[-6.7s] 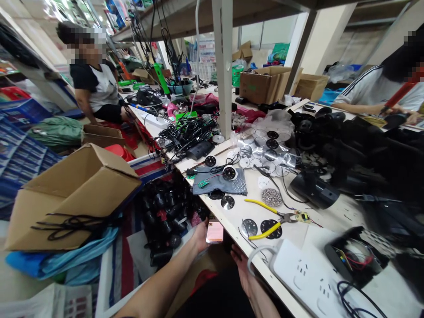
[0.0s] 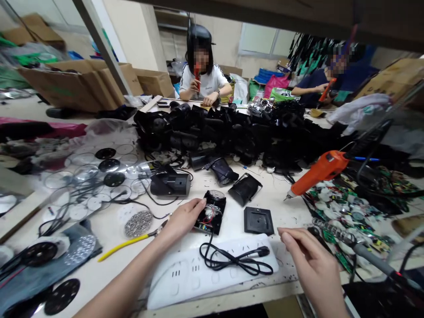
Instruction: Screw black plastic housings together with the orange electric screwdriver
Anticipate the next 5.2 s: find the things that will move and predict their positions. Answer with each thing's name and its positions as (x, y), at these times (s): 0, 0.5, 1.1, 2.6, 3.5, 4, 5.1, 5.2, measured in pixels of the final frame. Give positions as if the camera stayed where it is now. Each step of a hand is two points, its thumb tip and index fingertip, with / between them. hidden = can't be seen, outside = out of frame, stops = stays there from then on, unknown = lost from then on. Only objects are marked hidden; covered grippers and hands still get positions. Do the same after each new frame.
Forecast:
black housing with electronics and power cord: (211, 213) (209, 211) (187, 209) (186, 213) (187, 217) (190, 219) (194, 226) (195, 225)
black plastic housing cover: (245, 189) (245, 189) (245, 189) (245, 189) (243, 190) (243, 190) (198, 215) (199, 215)
left hand: (207, 198)/(206, 205) (202, 200)/(204, 206) (189, 222)/(190, 201) (189, 239)/(187, 208) (195, 243)/(190, 219) (197, 241)/(193, 216) (178, 205)/(205, 216) (179, 204)/(205, 217)
right hand: (287, 235)/(280, 235) (227, 227)/(219, 226) (207, 228)/(202, 228) (206, 241)/(193, 239) (242, 191)/(250, 174) (241, 198)/(248, 176) (201, 243)/(197, 192) (201, 242)/(197, 191)

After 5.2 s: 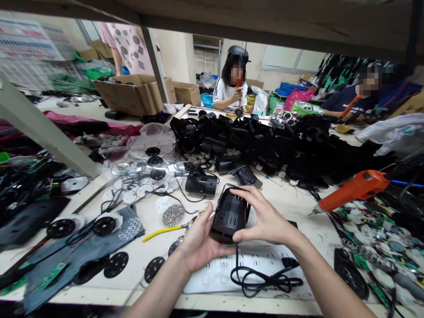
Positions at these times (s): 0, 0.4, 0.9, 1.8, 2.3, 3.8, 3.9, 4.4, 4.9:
black housing with electronics and power cord: (226, 223) (228, 222) (228, 222) (228, 221) (240, 237) outside outside outside outside
black plastic housing cover: (231, 214) (231, 214) (232, 214) (231, 216) (242, 233) outside outside outside outside
left hand: (212, 202)/(234, 217) (215, 199)/(235, 214) (216, 198)/(237, 214) (235, 223)/(232, 210) (249, 250)/(242, 214) outside/(254, 317) outside outside outside
right hand: (233, 238)/(231, 192) (234, 236)/(232, 191) (234, 237)/(231, 191) (233, 249)/(233, 192) (244, 224)/(240, 205) (296, 271)/(291, 260) (298, 271)/(293, 269) (293, 276)/(289, 263) outside

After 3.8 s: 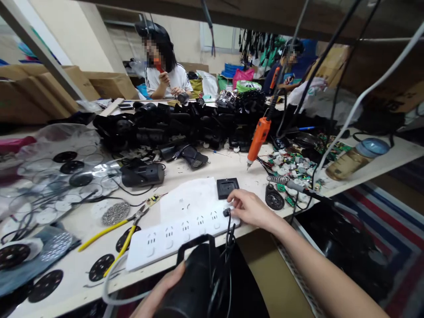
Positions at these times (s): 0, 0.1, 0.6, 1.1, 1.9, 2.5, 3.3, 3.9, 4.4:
black housing with electronics and power cord: (193, 281) (205, 292) (247, 277) (248, 274) (251, 269) (250, 270) (250, 271) (252, 273) (253, 274)
black plastic housing cover: (195, 281) (207, 289) (249, 272) (251, 268) (254, 266) (253, 266) (254, 267) (256, 268) (257, 269)
left hand: (194, 259)/(201, 257) (206, 260)/(213, 263) (249, 253)/(261, 283) (253, 249)/(264, 279) (253, 249)/(262, 280) (251, 249)/(260, 281) (252, 249)/(261, 279) (252, 249)/(265, 280) (254, 250)/(266, 279)
right hand: (234, 212)/(229, 206) (234, 212)/(229, 211) (233, 217)/(228, 209) (275, 240)/(275, 244) outside outside outside outside outside

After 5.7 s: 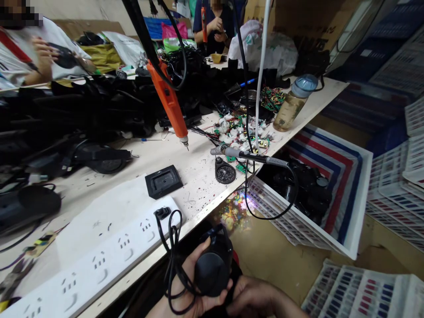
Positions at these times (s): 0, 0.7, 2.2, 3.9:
black housing with electronics and power cord: (213, 263) (214, 263) (56, 224) (85, 229)
black plastic housing cover: (217, 255) (217, 255) (53, 217) (83, 223)
left hand: (211, 238)/(227, 259) (208, 237)/(225, 259) (49, 228)/(60, 213) (74, 232)/(89, 202)
right hand: (229, 317)/(240, 316) (229, 316)/(239, 316) (121, 207)/(140, 206) unknown

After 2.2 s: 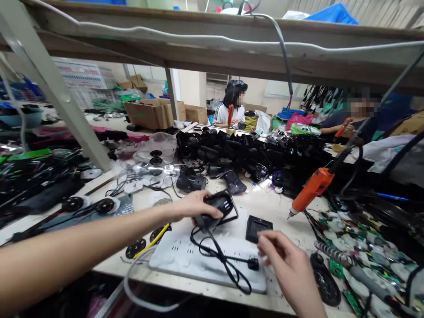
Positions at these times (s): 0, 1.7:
black housing with electronics and power cord: (217, 210) (218, 222)
black plastic housing cover: (219, 206) (220, 218)
left hand: (222, 213)/(216, 203) (219, 221)/(225, 206)

